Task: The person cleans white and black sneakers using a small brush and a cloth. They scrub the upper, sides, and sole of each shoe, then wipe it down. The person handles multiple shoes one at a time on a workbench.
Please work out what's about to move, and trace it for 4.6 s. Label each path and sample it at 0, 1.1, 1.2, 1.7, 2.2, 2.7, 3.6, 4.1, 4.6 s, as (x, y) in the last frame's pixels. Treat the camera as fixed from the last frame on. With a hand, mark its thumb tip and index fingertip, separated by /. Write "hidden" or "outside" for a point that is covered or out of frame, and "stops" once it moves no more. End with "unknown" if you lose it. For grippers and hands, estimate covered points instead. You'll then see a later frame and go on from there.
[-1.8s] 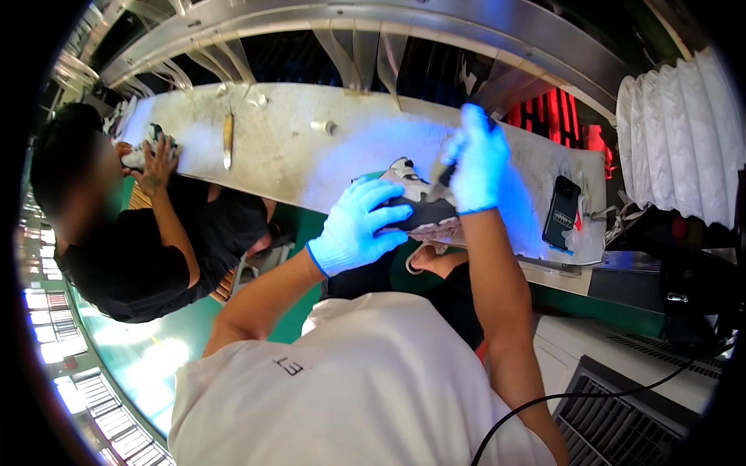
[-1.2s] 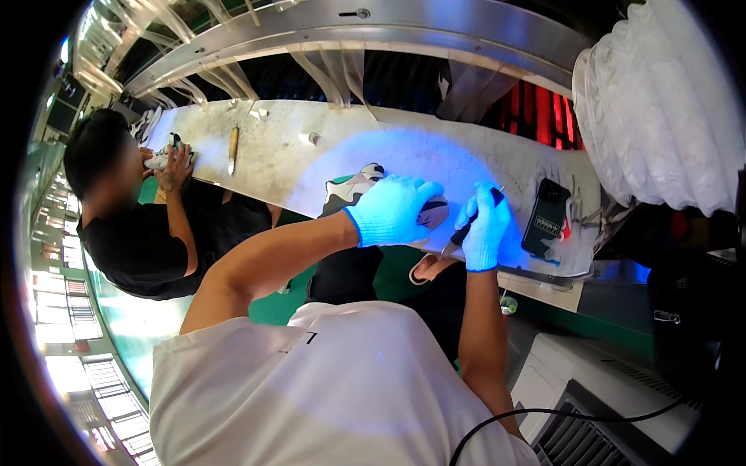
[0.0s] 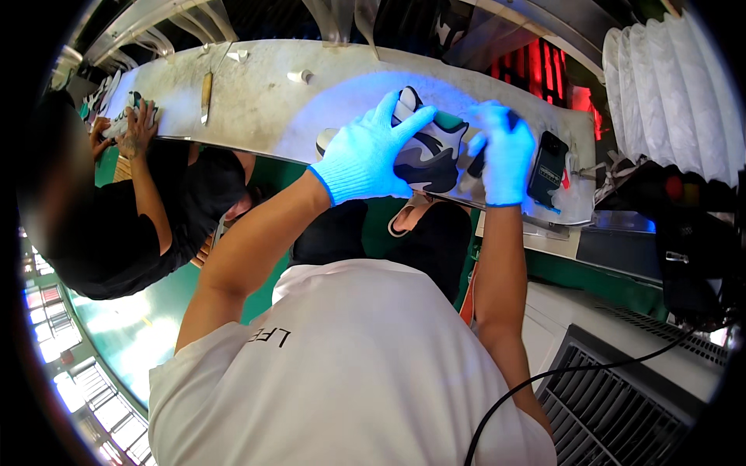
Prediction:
grey and black sneaker with pink sole: (408, 151) (403, 148) (404, 147) (404, 151) (407, 157) (408, 152) (408, 168) (400, 170) (390, 145)
black-handled scraper tool: (480, 161) (466, 143) (468, 147) (472, 141) (462, 178) (474, 202) (473, 183) (467, 194) (448, 167)
left hand: (404, 188)/(431, 107) (416, 186)/(433, 106) (416, 187)/(433, 108) (413, 191)/(428, 112) (403, 192)/(398, 101) (420, 192)/(391, 94) (420, 204)/(394, 118) (412, 197)/(382, 123) (388, 179)/(388, 86)
right hand: (487, 106)/(479, 113) (511, 89)/(487, 104) (522, 100)/(497, 109) (492, 90)/(483, 105) (424, 190)/(460, 135) (486, 148)/(475, 158) (475, 153)/(462, 160) (463, 164)/(454, 164) (469, 129)/(455, 135)

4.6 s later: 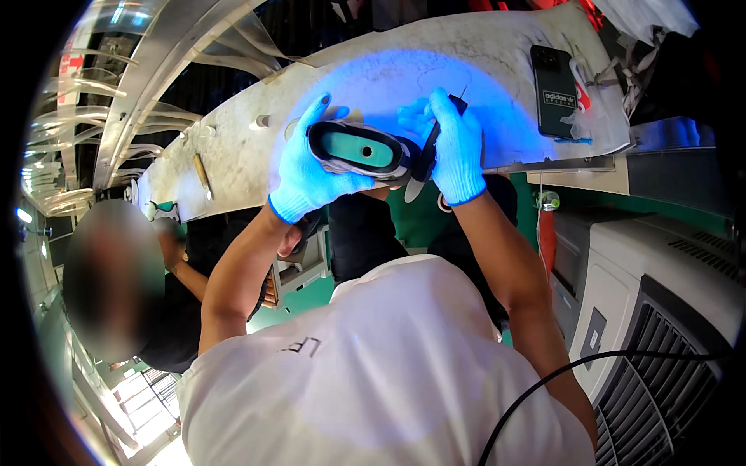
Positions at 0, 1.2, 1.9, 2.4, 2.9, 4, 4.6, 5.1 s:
grey and black sneaker with pink sole: (356, 154) (355, 174) (353, 111) (355, 107) (352, 108) hidden hidden hidden
black-handled scraper tool: (432, 144) (376, 140) (459, 156) (429, 138) (420, 133) (473, 125) stops
left hand: (372, 187)/(323, 97) (375, 200)/(330, 156) (352, 151)/(325, 91) (343, 145)/(325, 92) (340, 147)/(321, 94) (317, 131)/(314, 131) (321, 138)/(318, 140) (328, 143)/(318, 146)
right hand: (435, 91)/(425, 105) (325, 109)/(330, 114) (437, 112)/(439, 119) (407, 136)/(421, 135) (401, 134)/(418, 134) unknown

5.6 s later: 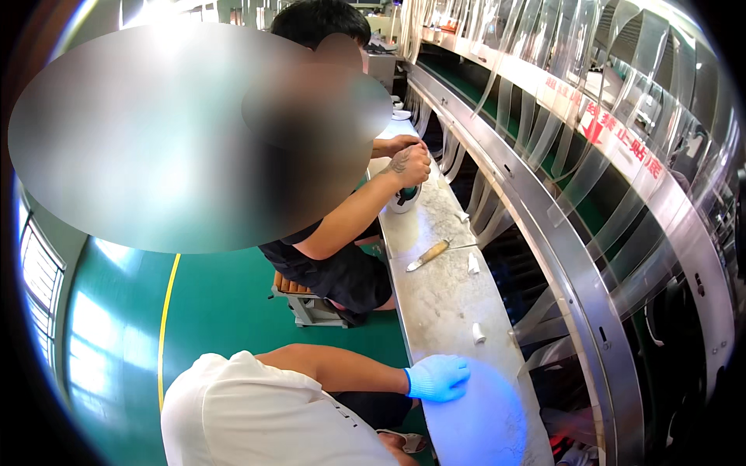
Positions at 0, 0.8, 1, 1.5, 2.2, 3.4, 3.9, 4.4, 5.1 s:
grey sneaker upper on green last: hidden (482, 421) (468, 416) (451, 411) (451, 411) (481, 464) outside outside outside
black and pink shoe sole: hidden hidden hidden hidden (479, 444) outside outside outside hidden
left hand: (463, 389)/(458, 380) (486, 427)/(493, 410) (477, 432)/(499, 389) (441, 434)/(464, 386) (431, 435)/(456, 392) outside outside outside outside
right hand: (607, 429)/(608, 433) (480, 451)/(484, 443) (590, 436)/(613, 426) (673, 399)/(675, 404) outside outside outside outside outside

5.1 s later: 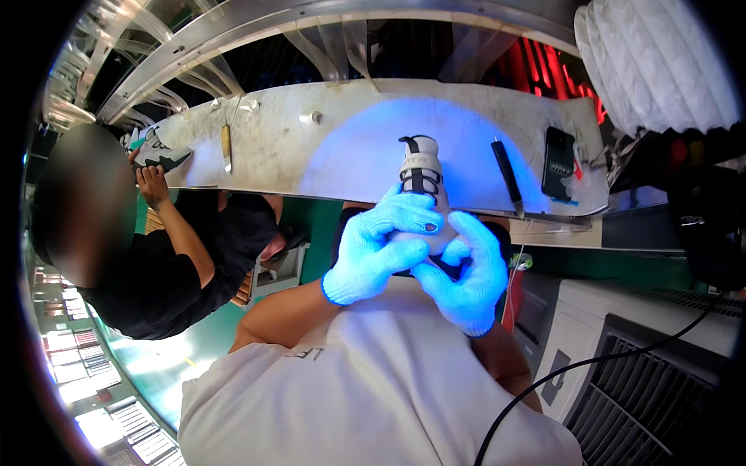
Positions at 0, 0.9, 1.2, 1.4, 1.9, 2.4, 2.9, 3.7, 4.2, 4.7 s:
grey sneaker upper on green last: (422, 196) (422, 167) (414, 165) (414, 171) (409, 165) (403, 158) (398, 159) (389, 155) (384, 157) (407, 157)
black and pink shoe sole: hidden (408, 211) (403, 210) (409, 212) (403, 206) (394, 195) (393, 198) (383, 184) (371, 191) (397, 186)
left hand: (423, 254)/(430, 229) (394, 213)/(396, 177) (395, 213)/(391, 173) (392, 205)/(386, 167) (378, 194)/(376, 159) (365, 180)/(364, 151) (368, 187)/(368, 154) (356, 183)/(359, 149) (376, 180)/(356, 151) (379, 194)/(392, 143)
right hand: (415, 261)/(454, 214) (382, 214)/(422, 174) (369, 213)/(409, 170) (382, 220)/(427, 175) (386, 217)/(420, 176) (379, 202)/(409, 158) (379, 210)/(415, 185) (377, 200)/(410, 159) (359, 202)/(391, 158) (389, 207)/(428, 160)

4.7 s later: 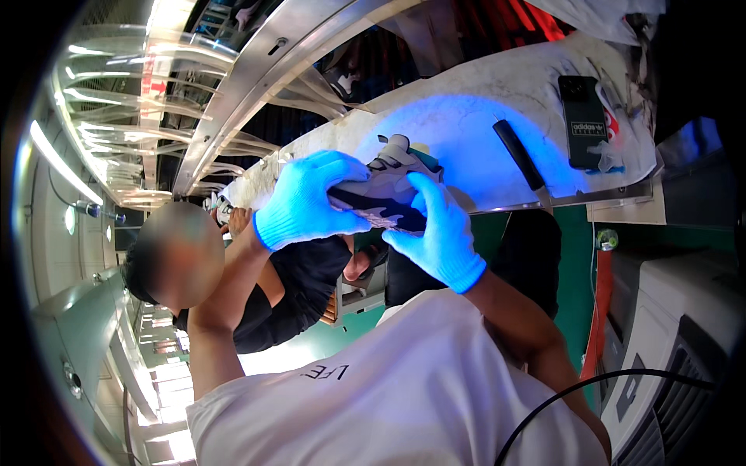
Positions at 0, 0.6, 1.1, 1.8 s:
grey sneaker upper on green last: (388, 182) (385, 188) (383, 195) (389, 200)
black and pink shoe sole: (385, 213) (382, 220) (389, 228) (392, 234)
left hand: (363, 227)/(362, 177) (359, 234)/(359, 191) (383, 229)/(366, 190) (347, 253)/(371, 192)
right hand: (392, 232)/(414, 176) (395, 232)/(413, 183) (391, 235)/(401, 187) (411, 244)/(433, 186)

